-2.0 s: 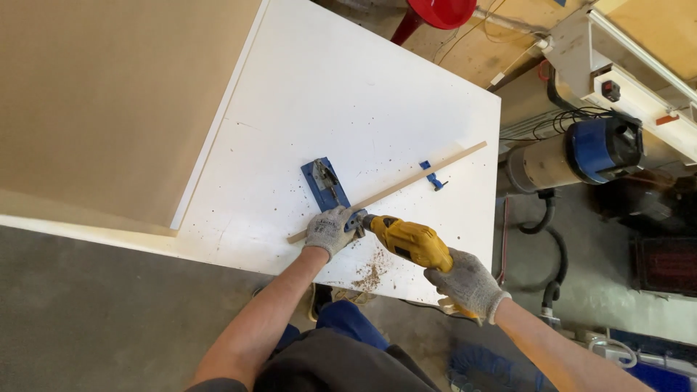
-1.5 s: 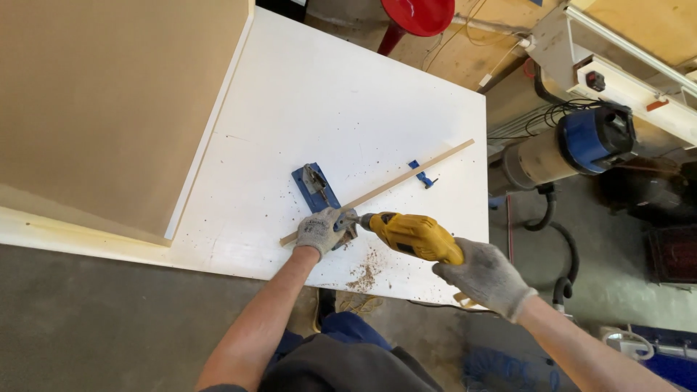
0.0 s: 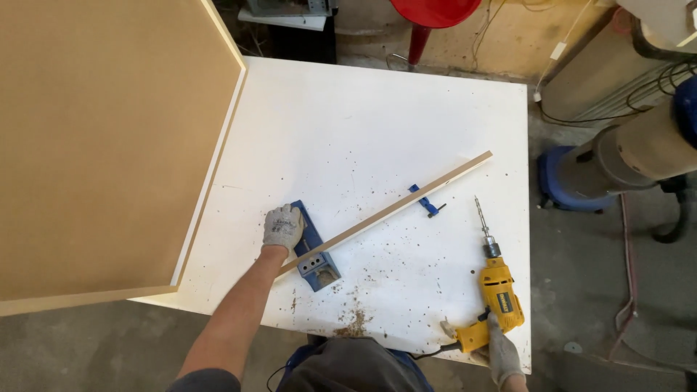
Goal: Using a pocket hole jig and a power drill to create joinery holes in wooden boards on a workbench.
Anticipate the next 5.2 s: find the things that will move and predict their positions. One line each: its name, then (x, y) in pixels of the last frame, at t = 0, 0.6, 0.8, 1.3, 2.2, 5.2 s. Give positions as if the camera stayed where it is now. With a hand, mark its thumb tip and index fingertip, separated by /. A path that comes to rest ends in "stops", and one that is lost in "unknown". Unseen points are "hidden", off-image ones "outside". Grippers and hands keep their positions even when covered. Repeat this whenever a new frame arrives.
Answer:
blue pocket hole jig: (310, 249) (310, 249) (297, 242) stops
long white board with several pocket holes: (383, 215) (377, 218) (380, 213) (354, 202) outside outside
left hand: (300, 216)/(295, 217) (289, 201)/(288, 203) (291, 188)/(270, 185) (244, 312)/(243, 307) outside unknown
right hand: (493, 312)/(477, 333) (365, 208)/(368, 220) (364, 205)/(370, 217) (342, 206)/(329, 222) outside outside

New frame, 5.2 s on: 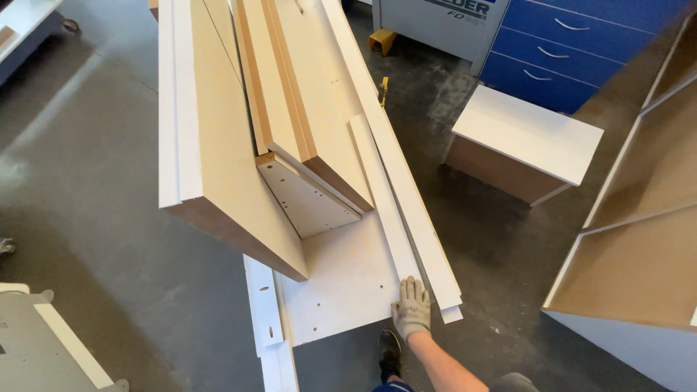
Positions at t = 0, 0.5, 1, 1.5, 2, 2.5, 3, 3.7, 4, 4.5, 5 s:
long cream board: (383, 201) (401, 250) outside outside hidden hidden hidden hidden hidden hidden hidden
right hand: (393, 302)/(403, 280) (417, 344)/(441, 331) unknown

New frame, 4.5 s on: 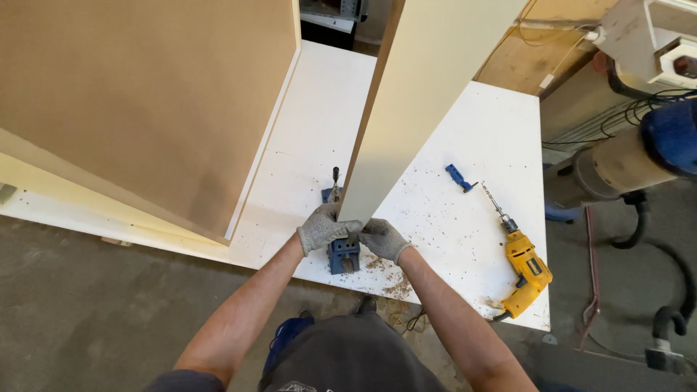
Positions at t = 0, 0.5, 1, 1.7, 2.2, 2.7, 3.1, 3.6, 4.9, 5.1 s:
yellow corded power drill: (526, 261) (526, 261) (526, 261) (526, 261) (526, 261) (527, 259) (545, 302) (437, 309) (382, 256) (387, 256)
blue pocket hole jig: (342, 246) (342, 238) (345, 240) (346, 242) (354, 227) (354, 230) (351, 232) (349, 223) (351, 216) (349, 215)
long cream board: (408, 103) (415, 112) (399, 105) (285, 124) (263, 116) (270, 112) (370, 111) (476, 117) (541, 130) (545, 141)
left hand: (375, 221)/(361, 225) (348, 261)/(342, 236) (350, 258)/(342, 232) (354, 250)/(345, 233) (363, 255)/(351, 244) (362, 251)/(348, 236) (360, 249)/(352, 231) (362, 245)/(357, 229) stops
right hand: (357, 231)/(348, 225) (348, 251)/(347, 235) (346, 248)/(344, 231) (331, 207)/(329, 185) (450, 230)/(472, 224) (527, 276)/(511, 273) (540, 342)/(533, 328) (447, 360)/(459, 351) (408, 293)/(415, 296) (412, 294)/(418, 296)

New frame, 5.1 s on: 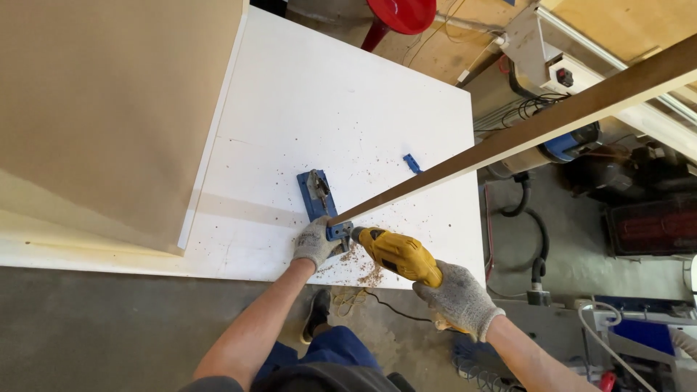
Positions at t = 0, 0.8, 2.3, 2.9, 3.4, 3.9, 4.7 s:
yellow corded power drill: (400, 256) (392, 248) (470, 231) (464, 223) stops
blue pocket hole jig: (322, 209) (322, 205) (350, 213) (350, 213) (332, 219) (333, 225) (333, 225)
long cream board: (506, 142) (498, 173) (293, 88) (292, 134) (298, 124) (307, 301) (317, 390)
left hand: (342, 239)/(336, 225) (341, 235)/(336, 226) (373, 212)/(343, 184) (390, 191)/(354, 177) (396, 185)/(353, 174) (322, 316)/(283, 327) (290, 391)/(262, 361)
right hand: (415, 287)/(421, 288) (409, 278)/(404, 270) (467, 246)/(458, 244) (453, 249)/(436, 232) (309, 189)/(308, 181) (407, 193)/(374, 199) (307, 385)/(297, 362)

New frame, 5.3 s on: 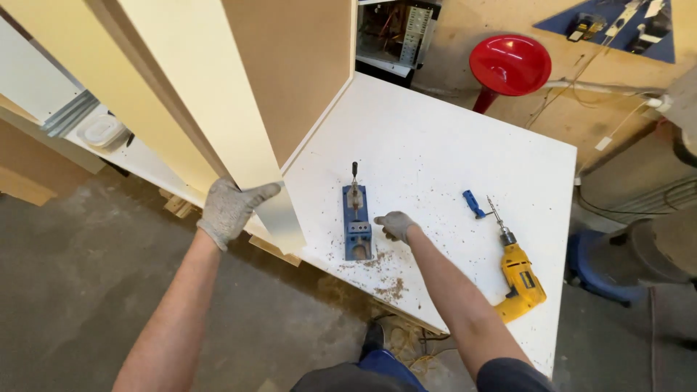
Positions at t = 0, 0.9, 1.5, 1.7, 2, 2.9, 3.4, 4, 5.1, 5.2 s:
yellow corded power drill: (521, 277) (521, 277) (521, 277) (521, 277) (521, 277) (521, 277) (520, 274) (463, 295) (393, 229) (394, 226)
blue pocket hole jig: (356, 223) (356, 223) (355, 232) (355, 228) (358, 229) (354, 239) (356, 226) (356, 217) (353, 213) (353, 212)
long cream board: (223, 103) (329, 96) (387, 107) (391, 108) (410, 110) (332, 121) (295, 107) (423, 116) (490, 115) (486, 116)
left hand: (282, 192)/(264, 181) (368, 164)/(356, 150) (367, 215)/(361, 196) (362, 240)/(354, 213) (361, 239)/(356, 215) (357, 243)/(351, 228) (355, 239)/(350, 224) (366, 233)/(362, 217) stops
right hand: (375, 220)/(381, 225) (360, 232)/(354, 208) (361, 217)/(356, 218) (368, 216)/(360, 219) (374, 222)/(366, 223) (415, 215)/(431, 209) (515, 292)/(505, 287) (463, 336)/(464, 334) (393, 261)/(410, 265) (397, 259)/(410, 262)

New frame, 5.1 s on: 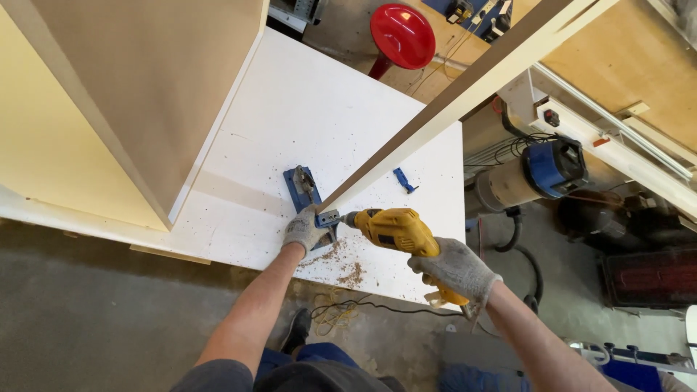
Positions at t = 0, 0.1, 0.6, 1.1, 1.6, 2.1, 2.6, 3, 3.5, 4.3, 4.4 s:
yellow corded power drill: (395, 231) (391, 226) (379, 228) (376, 228) (373, 225) (460, 233) (461, 259) (455, 246) (459, 237) stops
blue pocket hole jig: (309, 205) (309, 204) (308, 203) (307, 198) (307, 199) (313, 202) (331, 218) (340, 215) (340, 215) (357, 209) (359, 201)
long cream board: (446, 109) (442, 109) (461, 116) (469, 132) (463, 120) (415, 113) (330, 87) (287, 71) (267, 83) (326, 78) (352, 68)
left hand: (330, 226)/(321, 213) (330, 225)/(321, 213) (328, 225)/(321, 216) (326, 222)/(320, 214) (328, 224)/(321, 213) (333, 225)/(324, 214) (343, 234)/(327, 209) (361, 193)/(342, 181) (356, 195)/(331, 177) (363, 186)/(345, 173) (355, 180)/(333, 169)
right hand: (406, 263)/(415, 262) (405, 260)/(411, 258) (399, 255)/(402, 254) (395, 256)/(398, 254) (389, 252)/(390, 249) (476, 261)/(477, 259) (457, 276)/(449, 271) (444, 260)/(438, 259) (413, 238)/(398, 232) (307, 159)/(299, 153) (314, 170)/(309, 164)

